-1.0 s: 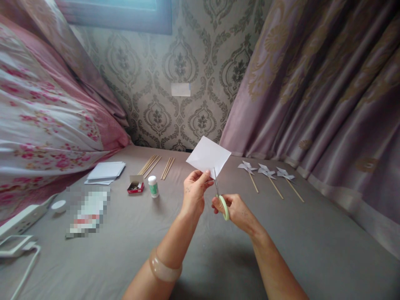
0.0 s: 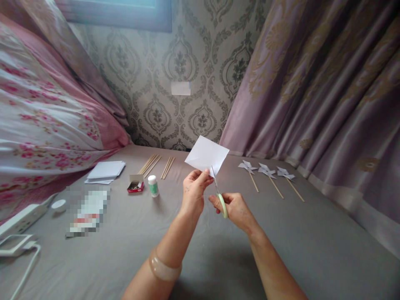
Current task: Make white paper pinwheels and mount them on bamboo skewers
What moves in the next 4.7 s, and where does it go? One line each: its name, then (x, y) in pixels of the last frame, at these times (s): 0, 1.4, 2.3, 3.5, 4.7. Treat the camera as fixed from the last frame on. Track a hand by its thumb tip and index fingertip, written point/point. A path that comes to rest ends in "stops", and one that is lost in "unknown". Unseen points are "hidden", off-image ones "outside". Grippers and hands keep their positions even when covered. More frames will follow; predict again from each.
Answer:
white paper square: (207, 156) (215, 155) (215, 156) (232, 180) (234, 168)
scissors with pale green handles: (219, 194) (223, 190) (222, 189) (262, 179) (261, 177)
left hand: (213, 169)/(206, 175) (219, 172)/(214, 177) (220, 171)/(214, 177) (221, 182)/(222, 179) (236, 183)/(228, 188)
right hand: (208, 198)/(218, 210) (213, 192)/(221, 206) (212, 193)/(221, 206) (248, 182)/(253, 192) (245, 177)/(249, 186)

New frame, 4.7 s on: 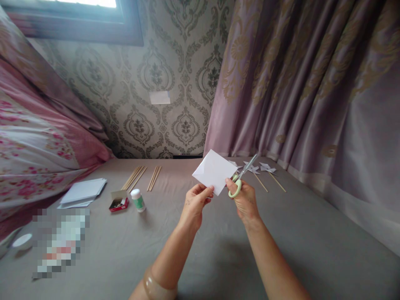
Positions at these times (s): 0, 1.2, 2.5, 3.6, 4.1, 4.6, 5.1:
white paper square: (214, 172) (190, 162) (188, 162) (196, 162) (195, 162) (195, 161) (186, 166)
scissors with pale green handles: (239, 177) (205, 200) (205, 198) (209, 195) (209, 194) (209, 194) (224, 189)
left hand: (217, 186)/(211, 192) (196, 177)/(190, 181) (195, 176)/(189, 180) (202, 178)/(196, 182) (201, 177)/(196, 181) (201, 178)/(196, 181) (194, 177)/(188, 181)
right hand: (226, 179)/(231, 187) (196, 206)/(205, 216) (195, 204)/(207, 214) (198, 201)/(209, 210) (200, 200)/(209, 211) (200, 200)/(209, 211) (214, 192)/(216, 203)

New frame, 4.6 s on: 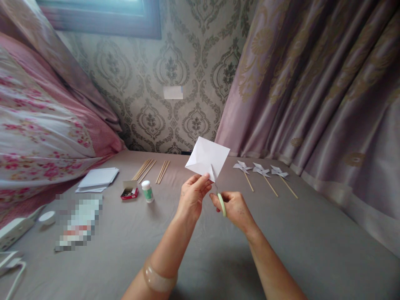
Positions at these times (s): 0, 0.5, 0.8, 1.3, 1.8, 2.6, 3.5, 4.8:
white paper square: (208, 157) (197, 161) (217, 172) (225, 180) (229, 171) (207, 159) (202, 158) (201, 157)
scissors with pale green handles: (218, 192) (235, 188) (252, 180) (254, 179) (259, 177) (230, 188) (214, 197) (214, 195)
left hand: (213, 174)/(207, 177) (205, 173)/(198, 176) (210, 179)/(208, 178) (211, 181)/(211, 178) (214, 174)/(213, 181) (211, 175)/(204, 180) (207, 173)/(201, 176) (206, 173)/(200, 176)
right hand: (209, 197)/(218, 209) (224, 190)/(225, 201) (242, 180)/(237, 187) (242, 183)/(245, 192) (242, 179)/(244, 185) (224, 186)/(221, 199) (207, 200)/(212, 213) (205, 200)/(216, 212)

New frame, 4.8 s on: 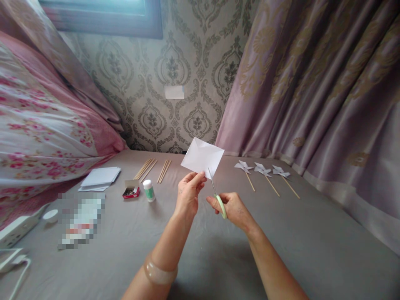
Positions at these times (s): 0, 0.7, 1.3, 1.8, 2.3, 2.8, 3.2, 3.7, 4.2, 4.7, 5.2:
white paper square: (202, 157) (203, 156) (211, 158) (210, 158) (209, 159) (207, 163) (216, 168) (224, 174) (222, 178) (224, 174) (217, 168)
scissors with pale green handles: (216, 194) (216, 193) (221, 191) (220, 191) (220, 191) (218, 194) (227, 201) (240, 211) (243, 214) (253, 219) (238, 218)
left hand: (208, 172)/(202, 175) (208, 172)/(202, 177) (214, 175)/(208, 180) (215, 174)/(208, 180) (214, 174)/(207, 179) (207, 172)/(201, 169) (212, 172)/(209, 176) (212, 174)/(207, 174) (216, 180)/(212, 177) (219, 182)/(214, 180) (218, 178)/(211, 174)
right hand: (206, 200)/(217, 211) (209, 197)/(218, 211) (209, 195)/(219, 207) (210, 195)/(220, 208) (210, 195)/(220, 208) (209, 198)/(219, 212) (217, 204)/(227, 219) (229, 214)/(240, 234) (234, 219)/(248, 237) (242, 222)/(247, 237) (227, 224)/(230, 239)

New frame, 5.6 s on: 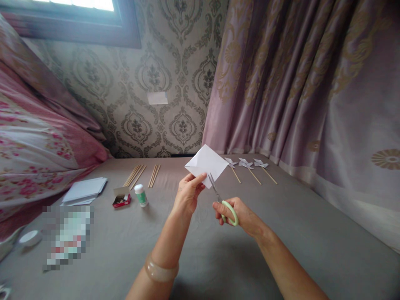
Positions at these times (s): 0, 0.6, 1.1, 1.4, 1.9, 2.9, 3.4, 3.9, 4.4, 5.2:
white paper square: (206, 165) (205, 164) (206, 165) (206, 165) (206, 165) (213, 204) stops
scissors with pale green handles: (221, 200) (221, 199) (219, 198) (218, 198) (218, 198) (264, 214) (232, 229) (230, 223) (275, 218) (274, 216)
green and white glue stick: (141, 196) (141, 196) (141, 196) (141, 196) (141, 196) (141, 196) (141, 196) (141, 196) (142, 196) (219, 199)
left hand: (210, 173)/(204, 171) (209, 174)/(203, 172) (210, 174)/(203, 174) (209, 174)/(202, 174) (209, 174)/(203, 174) (204, 192)/(201, 190) (237, 222)/(232, 231) (213, 218)/(211, 223) (147, 200)/(140, 198) (228, 206)/(226, 203)
right hand: (212, 203)/(218, 220) (211, 202)/(218, 220) (209, 199)/(215, 217) (208, 199)/(215, 217) (209, 200)/(216, 218) (256, 219)/(269, 223) (232, 241)/(232, 245) (237, 231)/(237, 229) (275, 222)/(280, 230) (228, 205)/(223, 202)

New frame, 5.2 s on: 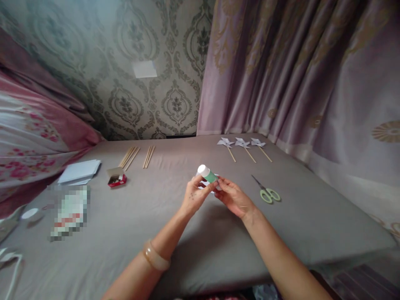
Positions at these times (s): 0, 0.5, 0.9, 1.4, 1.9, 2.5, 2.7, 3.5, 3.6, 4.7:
green and white glue stick: (209, 176) (221, 168) (213, 173) (210, 175) (209, 174) (210, 173) (210, 173) (207, 176) (206, 174) (207, 172)
left hand: (218, 182)/(217, 179) (200, 188)/(203, 185) (206, 194)/(206, 190) (207, 195)/(207, 191) (207, 195)/(207, 190) (212, 194)/(210, 186) stops
right hand: (218, 181)/(214, 179) (225, 167)/(227, 164) (214, 174)/(214, 168) (211, 176)/(208, 171) (211, 175)/(206, 171) (210, 174)/(207, 165) (209, 174)/(207, 165) (207, 174)/(203, 166) stops

